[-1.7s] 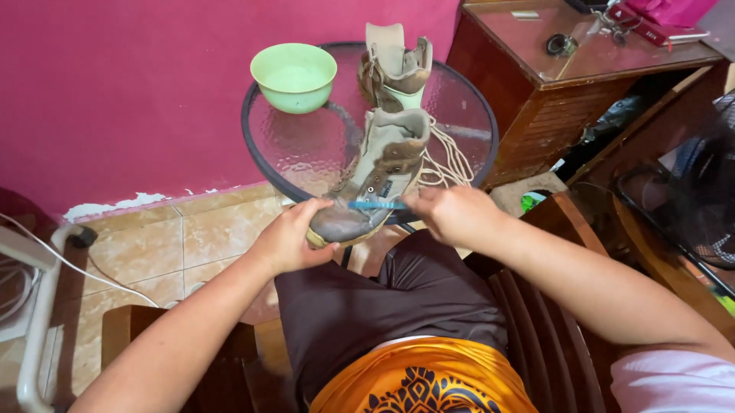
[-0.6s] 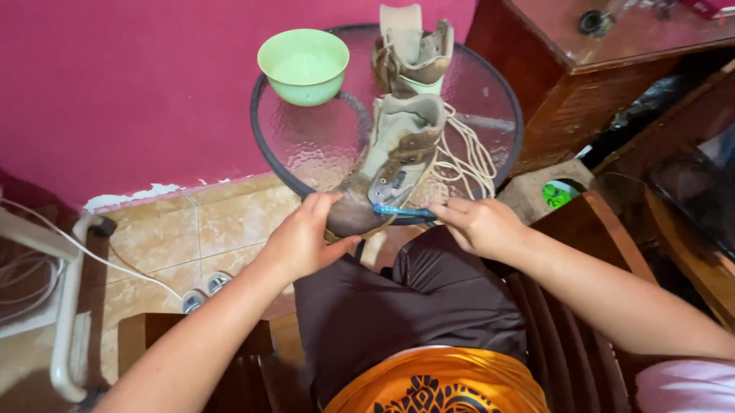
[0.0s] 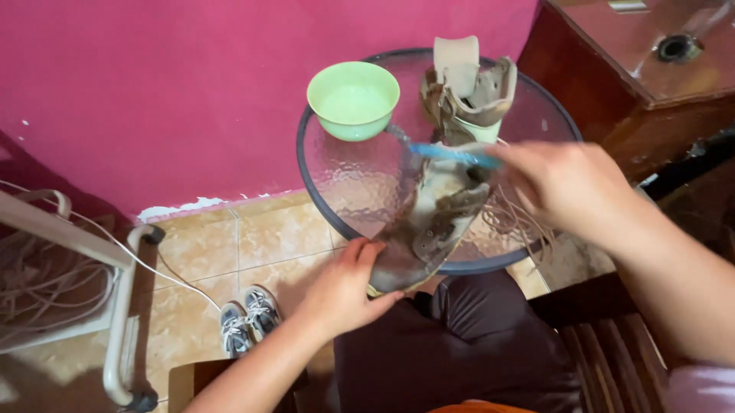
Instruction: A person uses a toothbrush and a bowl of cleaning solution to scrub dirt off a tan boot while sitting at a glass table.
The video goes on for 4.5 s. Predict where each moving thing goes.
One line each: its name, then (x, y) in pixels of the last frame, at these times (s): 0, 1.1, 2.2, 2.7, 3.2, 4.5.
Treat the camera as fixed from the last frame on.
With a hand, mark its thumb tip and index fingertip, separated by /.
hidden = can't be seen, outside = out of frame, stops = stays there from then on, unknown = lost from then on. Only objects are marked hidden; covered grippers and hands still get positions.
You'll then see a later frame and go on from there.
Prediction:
blue toothbrush: (477, 159) hidden (474, 242) (475, 227) (460, 243) (502, 204)
tan and brown boot: (434, 220) (431, 226) (443, 217) (447, 211) (443, 207) (448, 217)
left hand: (398, 295)/(381, 245) (400, 302)/(382, 249) (415, 253)/(414, 212) (417, 247)/(421, 211) (416, 247)/(421, 216) (455, 189)/(459, 181)
right hand: (504, 173)/(487, 155) (377, 84)/(378, 91) (499, 257)/(488, 241) (506, 245)/(493, 229) (491, 256)/(477, 243) (519, 224)/(515, 208)

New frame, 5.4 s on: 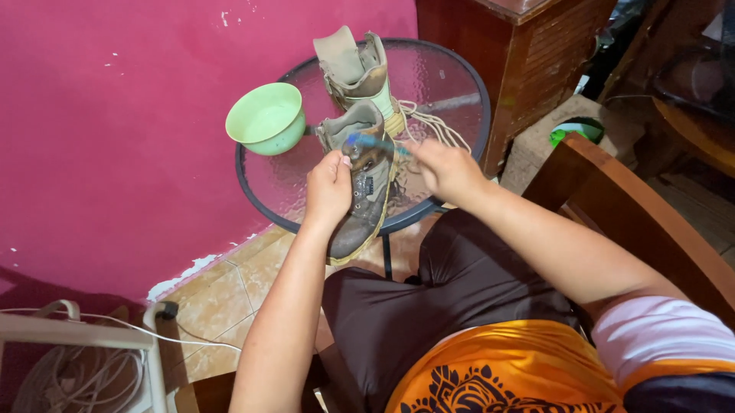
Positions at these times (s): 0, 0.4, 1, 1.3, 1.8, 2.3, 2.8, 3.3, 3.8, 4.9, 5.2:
blue toothbrush: (390, 147) (388, 171) (384, 192) (390, 194) (395, 179) (395, 176) (397, 164) (389, 155) (385, 165) (398, 167) (398, 177)
left hand: (343, 163)/(352, 169) (341, 160)/(350, 169) (336, 159)/(344, 163) (337, 159)/(347, 163) (338, 159)/(347, 164) (330, 165)/(339, 169) (325, 163)/(333, 168) (337, 162)/(345, 166) (338, 164)/(347, 165) (355, 167)/(360, 161) (352, 166)/(356, 159)
right hand: (418, 158)/(403, 147) (418, 171)/(403, 160) (413, 204)/(400, 193) (415, 201)/(408, 196) (420, 188)/(407, 175) (421, 185)/(409, 175) (421, 174)/(415, 173) (411, 171)/(399, 159) (407, 185)/(396, 170) (413, 186)/(408, 172) (414, 193)/(407, 178)

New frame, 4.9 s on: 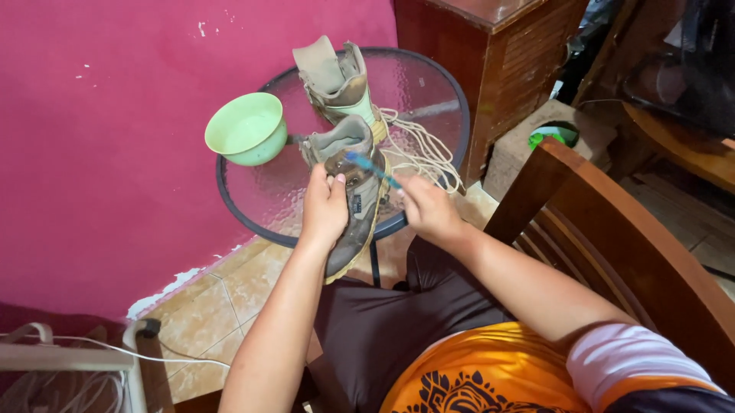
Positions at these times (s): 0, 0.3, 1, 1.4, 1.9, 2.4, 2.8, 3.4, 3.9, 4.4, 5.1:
blue toothbrush: (381, 174) (382, 184) (367, 173) (368, 173) (388, 164) (305, 90) (261, 115) (274, 95) (370, 135) (375, 169) (379, 146)
tan and brown boot: (351, 196) (351, 196) (351, 198) (352, 198) (352, 197) (348, 186) (333, 196) (340, 191) (336, 204) (342, 204) (355, 212)
left hand: (338, 175)/(343, 170) (335, 175)/(338, 167) (333, 163)/(343, 159) (327, 170)/(340, 170) (325, 167)/(338, 168) (343, 183)/(349, 192) (364, 199)/(355, 206) (348, 178)/(347, 203) (305, 161)/(317, 163) (312, 167)/(324, 166) (325, 182)/(330, 171)
right hand: (398, 192)/(391, 178) (398, 199)/(391, 185) (399, 166)/(389, 166) (395, 167)/(389, 166) (417, 157)/(406, 150) (332, 87)/(322, 83) (262, 95)/(275, 100) (288, 84)/(295, 93) (398, 141)/(381, 134) (414, 165)/(398, 165) (413, 152)/(395, 144)

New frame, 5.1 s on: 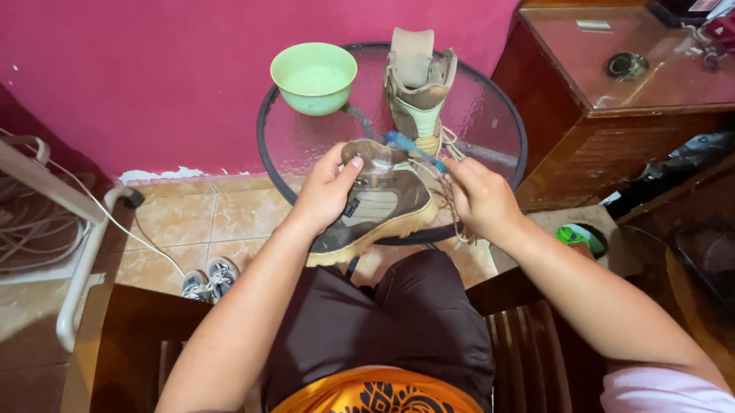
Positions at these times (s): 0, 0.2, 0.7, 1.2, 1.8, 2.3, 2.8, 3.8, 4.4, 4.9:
blue toothbrush: (425, 156) (416, 161) (417, 208) (409, 206) (428, 199) (426, 211) (411, 221) (437, 196) (440, 193) (430, 210)
tan and brown boot: (370, 203) (374, 208) (382, 242) (383, 248) (392, 246) (387, 243) (385, 235) (393, 240) stops
left hand: (358, 161)/(369, 154) (359, 172)/(368, 162) (370, 223)/(367, 218) (370, 212)/(362, 185) (369, 201)/(381, 193) (374, 205)/(387, 200) (362, 206)/(370, 194) (373, 210)/(388, 208) (370, 205)/(383, 193) (368, 204)/(378, 205)
right hand: (452, 179)/(440, 163) (443, 184)/(433, 174) (440, 229)/(431, 215) (436, 229)/(424, 215) (441, 220)/(436, 205) (445, 221)/(434, 205) (429, 230)/(420, 217) (449, 214)/(445, 197) (454, 214)/(448, 198) (449, 219)/(439, 203)

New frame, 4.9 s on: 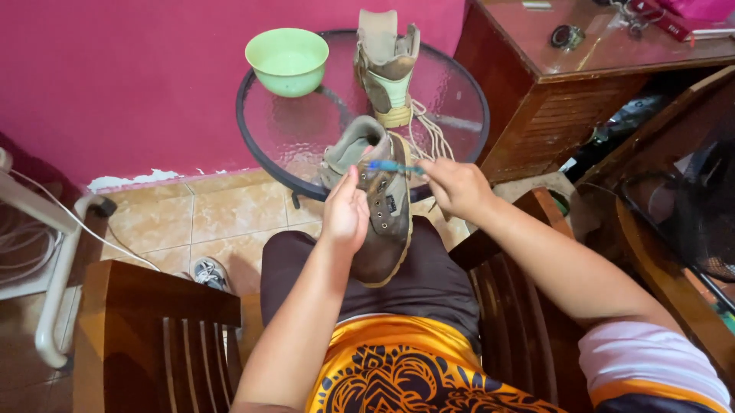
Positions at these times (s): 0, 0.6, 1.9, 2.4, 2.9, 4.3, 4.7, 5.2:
blue toothbrush: (408, 170) (397, 176) (406, 170) (420, 157) (422, 155) (397, 172) stops
left hand: (352, 166)/(362, 167) (333, 153)/(363, 132) (369, 181)/(371, 160) (358, 174)/(362, 158) (352, 165)/(358, 154) (368, 177)/(370, 164) (359, 176)/(362, 161) (349, 179)/(354, 168)
right hand: (425, 176)/(416, 162) (417, 187)/(407, 174) (428, 178)/(418, 166) (435, 172)/(428, 155) (437, 168)/(431, 155) (417, 186)/(407, 170) (425, 178)/(414, 166) (420, 180)/(409, 165)

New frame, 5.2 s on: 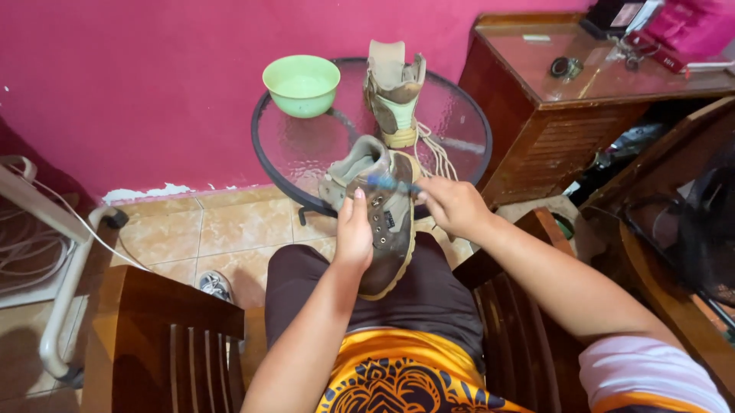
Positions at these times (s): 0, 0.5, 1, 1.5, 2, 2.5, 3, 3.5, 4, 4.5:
blue toothbrush: (407, 188) (433, 154) (414, 188) (429, 171) (439, 164) (415, 182) (431, 166) (438, 161) (421, 178) (425, 174)
left hand: (356, 195)/(361, 185) (354, 191)/(346, 198) (346, 190)/(338, 196) (339, 186)/(344, 179) (342, 182)/(347, 175) (355, 186)/(347, 198) (346, 190)/(346, 191) (345, 186)/(345, 188) (392, 238)/(329, 191) (385, 273)/(349, 215)
right hand: (424, 197)/(414, 183) (444, 172)/(438, 160) (431, 198)/(421, 184) (447, 191)/(429, 166) (452, 186)/(439, 166) (441, 197)/(426, 186) (452, 188)/(437, 169) (460, 183)/(444, 167) (447, 198)/(428, 182) (448, 193)/(427, 178)

